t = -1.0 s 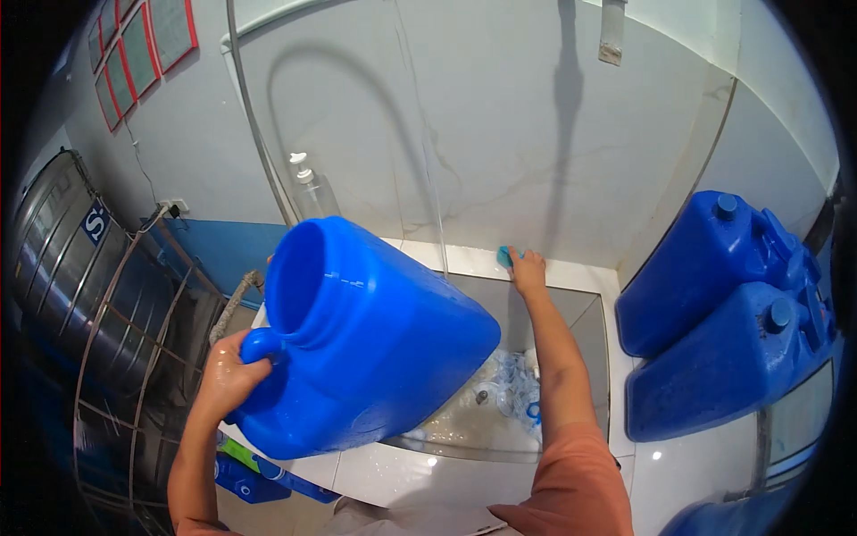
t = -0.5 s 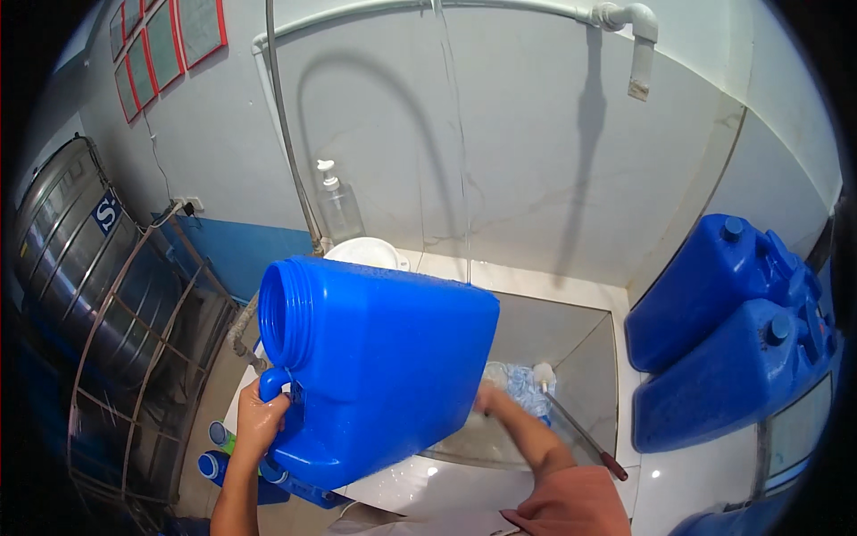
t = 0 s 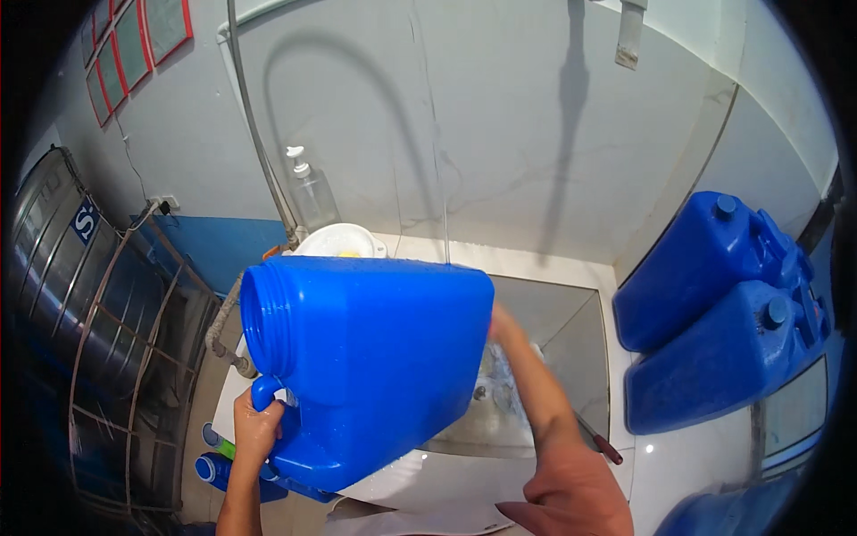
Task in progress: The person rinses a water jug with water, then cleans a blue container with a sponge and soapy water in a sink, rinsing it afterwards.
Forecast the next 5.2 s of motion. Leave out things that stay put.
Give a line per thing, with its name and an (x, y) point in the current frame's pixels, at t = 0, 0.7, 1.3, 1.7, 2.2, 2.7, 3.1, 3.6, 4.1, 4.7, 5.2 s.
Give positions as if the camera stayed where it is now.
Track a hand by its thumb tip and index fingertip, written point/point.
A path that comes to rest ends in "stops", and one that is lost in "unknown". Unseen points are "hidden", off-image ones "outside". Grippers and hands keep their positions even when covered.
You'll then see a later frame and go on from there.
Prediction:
large blue plastic jug: (364, 368) (360, 362) (453, 365) (471, 344) (491, 372) (455, 403) (448, 404) (454, 396) (483, 380) (497, 381) (475, 372)
round blue jug lid: hidden hidden (557, 492) (557, 492) (579, 488) (520, 306) (439, 280) (458, 307) (541, 368) (550, 385) (528, 361)
left hand: (277, 405)/(280, 400) (274, 400)/(276, 395) (424, 357)/(418, 341) (463, 311)/(457, 293) (486, 360)/(479, 345) (441, 413)/(434, 399) (435, 415)/(431, 401) (451, 407)/(445, 393) (484, 378)/(479, 365) (504, 385)/(503, 375) (482, 370)/(476, 359)
right hand: (462, 297)/(452, 301) (461, 349)/(462, 346) (441, 249)/(440, 257) (449, 260)/(449, 266) (543, 493)/(565, 485) (517, 340)/(504, 325) (444, 305)/(432, 297) (464, 277)/(473, 274) (551, 339)/(557, 322) (533, 396)/(546, 354) (522, 280)/(538, 254)

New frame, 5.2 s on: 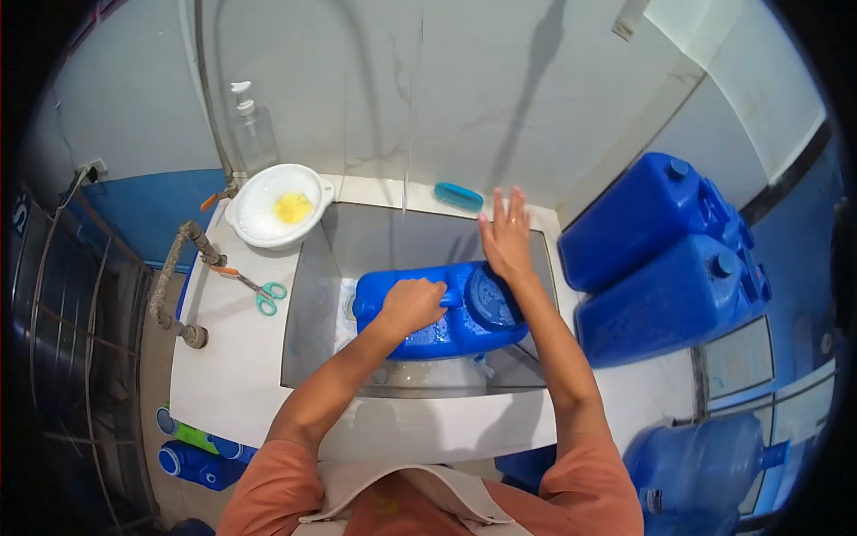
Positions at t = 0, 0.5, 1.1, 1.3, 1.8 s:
large blue plastic jug: (435, 312) (395, 304) (426, 306) (404, 318) (157, 517)
round blue jug lid: (494, 297) (382, 234) (469, 274) (438, 275) hidden
left hand: (442, 310)/(434, 299) (382, 285)/(371, 289) (412, 291)/(405, 278) (369, 305)/(353, 290) unknown
right hand: (480, 219)/(495, 194) (408, 206)/(402, 212) (418, 187)/(416, 195) (454, 174)/(446, 178) (181, 243)/(170, 218)

